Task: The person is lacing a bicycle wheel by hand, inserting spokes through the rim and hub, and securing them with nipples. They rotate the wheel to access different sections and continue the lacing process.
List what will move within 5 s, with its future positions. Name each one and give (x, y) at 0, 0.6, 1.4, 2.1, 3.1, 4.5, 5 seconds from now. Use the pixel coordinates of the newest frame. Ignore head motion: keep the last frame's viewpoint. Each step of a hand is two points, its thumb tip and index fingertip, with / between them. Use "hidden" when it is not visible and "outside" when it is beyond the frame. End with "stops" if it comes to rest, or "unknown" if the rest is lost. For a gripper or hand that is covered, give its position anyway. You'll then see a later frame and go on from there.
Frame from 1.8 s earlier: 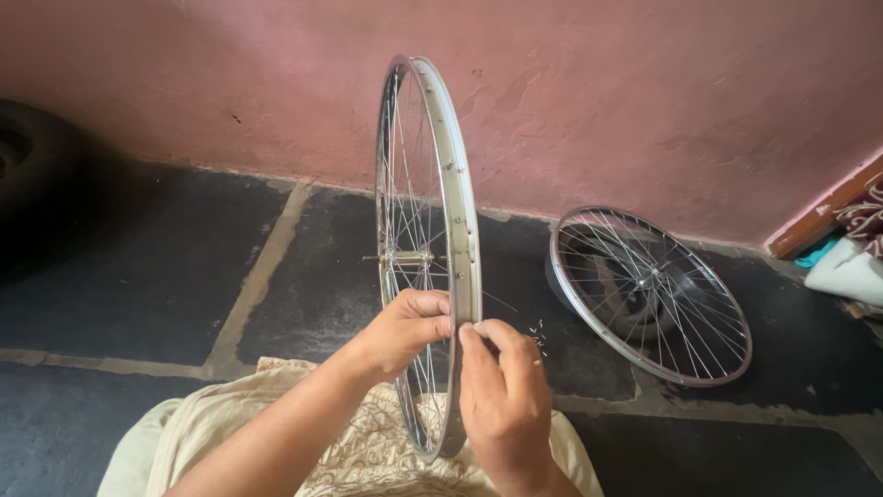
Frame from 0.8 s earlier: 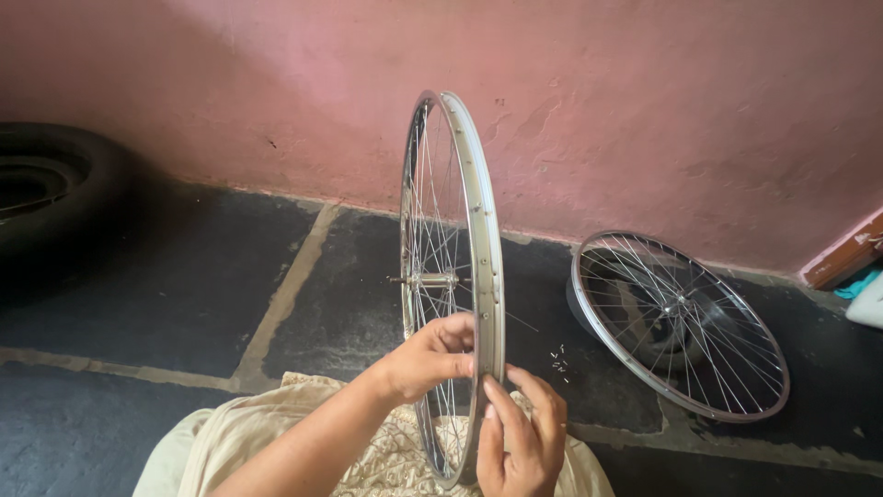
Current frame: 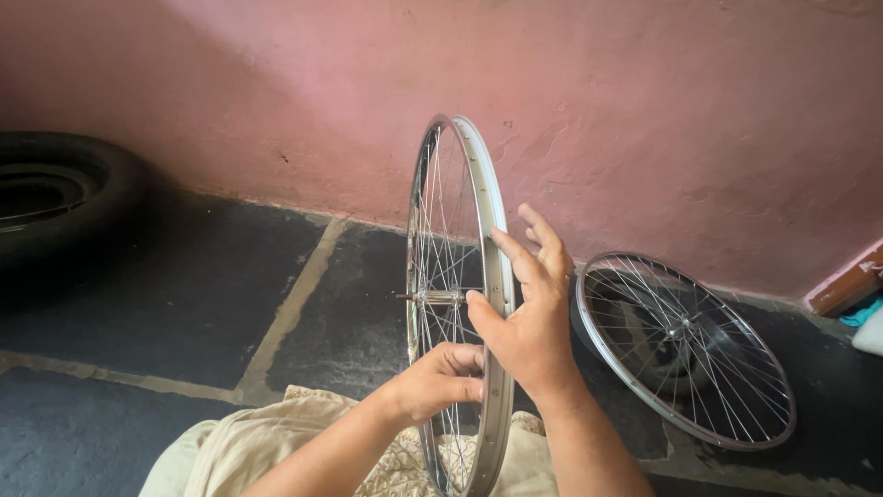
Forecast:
silver spoked bicycle wheel: (458, 297) (457, 298) (454, 296) (454, 294) (455, 294) (457, 294) (401, 267)
left hand: (484, 389)/(501, 383) (479, 397)/(498, 378) (485, 390)/(495, 400) (463, 399)/(471, 376) (473, 443)/(478, 431) (479, 437)/(492, 432) (378, 317)/(351, 245)
right hand: (475, 296)/(491, 231) (461, 475)/(533, 411) (446, 477)/(497, 427) (448, 476)/(493, 422) (447, 476)/(483, 425) (451, 478)/(490, 428) (322, 444)/(337, 373)

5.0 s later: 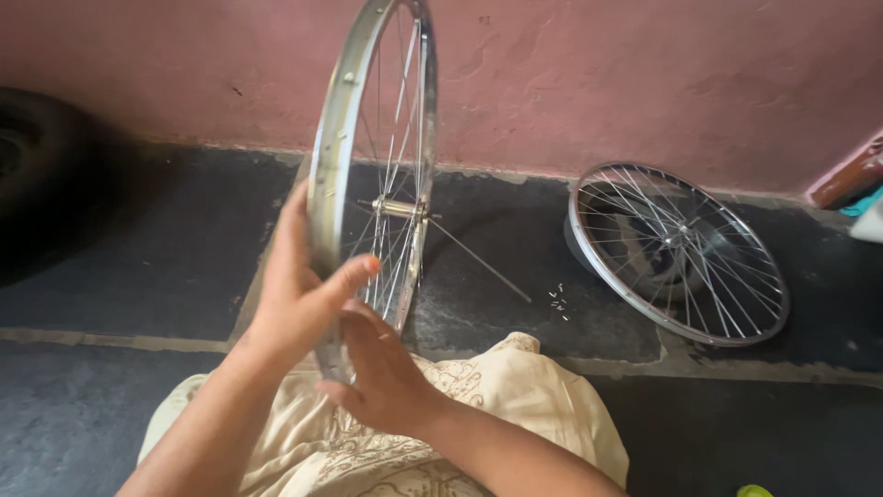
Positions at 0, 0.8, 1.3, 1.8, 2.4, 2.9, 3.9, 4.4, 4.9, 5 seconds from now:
silver spoked bicycle wheel: (377, 200) (373, 193) (378, 200) (384, 208) (390, 215) (404, 214) (349, 210) (342, 190) (344, 194) (356, 192)
left hand: (357, 256)/(317, 181) (266, 250)/(270, 186) (307, 271)/(304, 217) (328, 289)/(321, 241) (330, 307)/(330, 259) (356, 347)/(344, 303) (290, 333)/(305, 266) (232, 276)/(264, 204) (231, 290)/(269, 218) (255, 297)/(289, 228)
right hand: (320, 384)/(324, 316) (424, 201)/(432, 186) (393, 229)/(365, 205) (366, 223)/(367, 205) (359, 222)/(349, 196) (399, 205)/(392, 197) (533, 285)/(536, 273) (552, 320)/(566, 311) (560, 306)/(566, 308) (559, 298)/(564, 297)

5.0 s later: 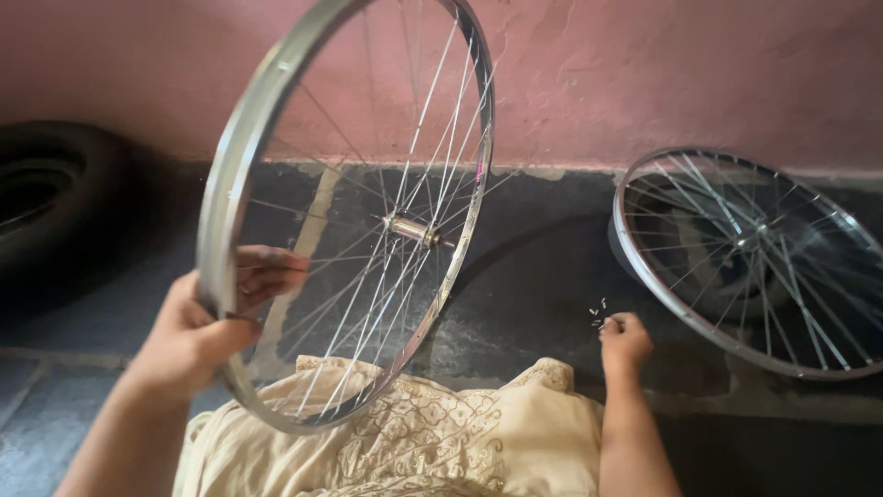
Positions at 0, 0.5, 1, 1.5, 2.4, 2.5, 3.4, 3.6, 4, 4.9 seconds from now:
silver spoked bicycle wheel: (356, 214) (435, 230) (453, 239) (450, 251) (443, 252) (444, 253) (446, 252) (446, 251) (438, 253) (444, 246)
small metal spoke nipple: (606, 323) hidden hidden hidden (502, 343) (504, 341) (506, 342) (507, 341) (492, 364) hidden
left hand: (249, 335)/(286, 258) (482, 341)/(470, 309) (494, 350)/(509, 342) (481, 360)/(488, 369) (499, 330)/(511, 328) (500, 330)/(512, 328) (501, 328)/(514, 327) (501, 330)/(512, 331) (490, 353)/(509, 341) (482, 362)/(503, 345)
right hand: (605, 307)/(611, 306) (462, 455)/(462, 447) (478, 470)/(476, 453) (469, 486)/(470, 474) (514, 359)/(506, 340) (517, 357)/(509, 336) (512, 355)/(513, 340) (513, 360)/(509, 341) (498, 384)/(491, 371) (481, 456)/(512, 391)

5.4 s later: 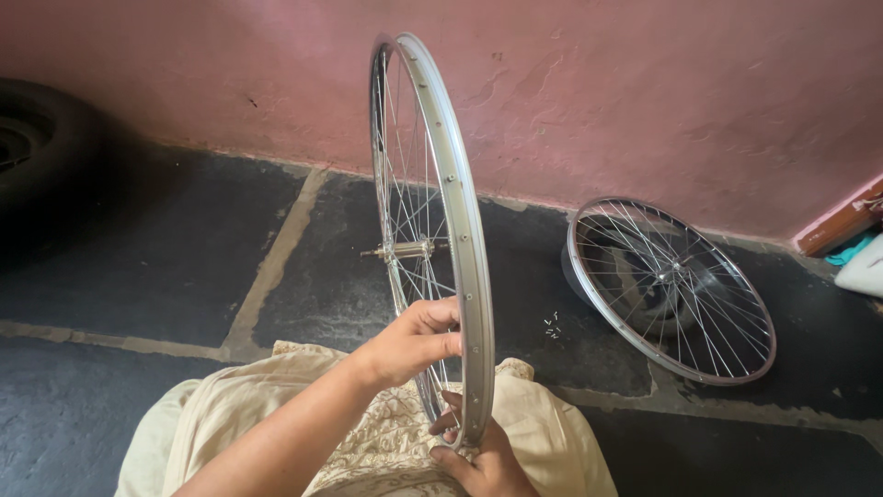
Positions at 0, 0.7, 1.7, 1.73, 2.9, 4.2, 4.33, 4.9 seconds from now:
silver spoked bicycle wheel: (429, 248) (429, 248) (393, 227) (389, 227) (385, 230) (402, 234) (399, 230) (406, 237)
left hand: (469, 343)/(482, 344) (464, 348)/(482, 347) (388, 312)/(384, 260) (370, 310)/(370, 257) (271, 346)/(296, 276) (315, 357)/(330, 310) (322, 359)/(335, 309) (355, 365)/(328, 307)
right hand: (435, 455)/(445, 397) (435, 450)/(445, 396) (375, 425)/(383, 358) (379, 411)/(386, 351) (467, 204)/(497, 183) (405, 239)/(410, 232) (397, 242)/(395, 230) (398, 253)/(404, 242)

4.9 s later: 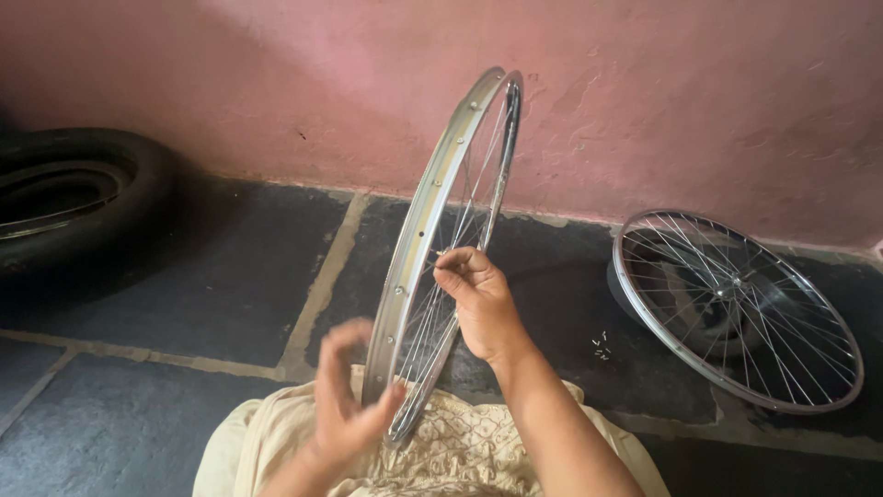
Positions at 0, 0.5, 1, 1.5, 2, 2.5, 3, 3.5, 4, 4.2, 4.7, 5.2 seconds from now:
silver spoked bicycle wheel: (448, 258) (438, 265) (407, 251) (393, 243) (418, 225) (457, 245) (490, 262) (492, 260) (493, 268) (493, 268) (492, 265) (482, 267)
small metal spoke nipple: hidden hidden hidden (598, 373) (606, 367) hidden hidden hidden hidden hidden (567, 381) (570, 396)
left hand: (402, 387)/(376, 329) (400, 348)/(416, 297) (334, 377)/(356, 315) (302, 379)/(334, 317) (338, 301)/(370, 248) (453, 346)/(463, 303) (489, 383)/(525, 365) (522, 382)/(522, 368) (529, 386)/(533, 386) (535, 378)/(538, 378) (534, 369)/(539, 369) (527, 369)/(529, 372)
right hand: (440, 274)/(446, 263) (421, 306)/(420, 292) (564, 327)/(568, 319) (590, 365)/(597, 355) (606, 350)/(609, 353) (502, 424)/(501, 411) (477, 469)/(477, 456) (493, 456)/(493, 446) (509, 472)/(507, 461) (571, 441)/(568, 428) (569, 393)/(577, 380) (569, 400)/(582, 390)

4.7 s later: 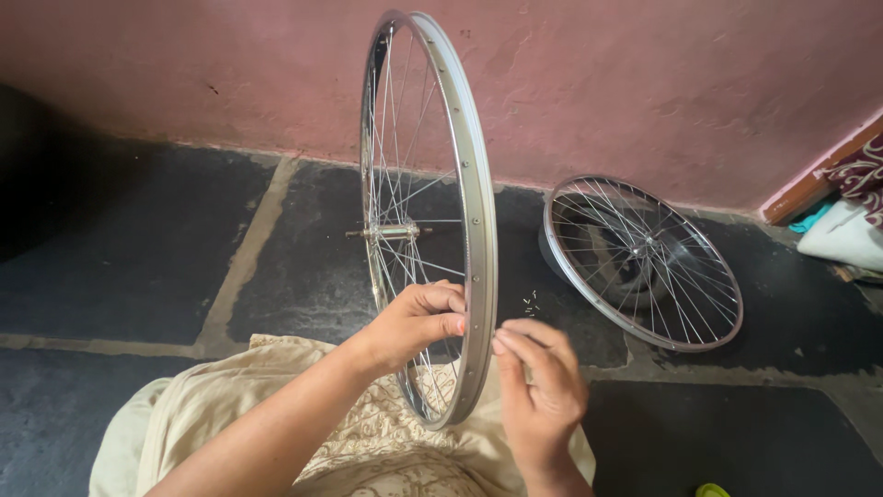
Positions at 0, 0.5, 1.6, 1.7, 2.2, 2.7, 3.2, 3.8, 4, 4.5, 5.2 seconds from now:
small metal spoke nipple: (497, 335) (498, 349) (470, 326) (466, 332) (469, 340) (472, 341) (470, 341) (468, 342) (474, 344) hidden hidden
left hand: (467, 327)/(473, 328) (461, 328)/(463, 331) (457, 322)/(462, 330) (458, 322)/(465, 328) (461, 330)/(473, 339) (464, 339)/(473, 339) (458, 336)/(460, 335) (456, 341)/(457, 337) (462, 340)/(462, 335) (463, 338)/(473, 344) (459, 337)/(473, 335)
right hand: (498, 347)/(506, 334) (498, 353)/(509, 342) (468, 340)/(469, 330) (468, 350)/(466, 335) (467, 359)/(469, 342) (469, 361)/(472, 342) (466, 355)/(469, 344) (468, 354)/(472, 345) (471, 355)/(476, 344) (469, 378)/(499, 340) (470, 377)/(505, 341)

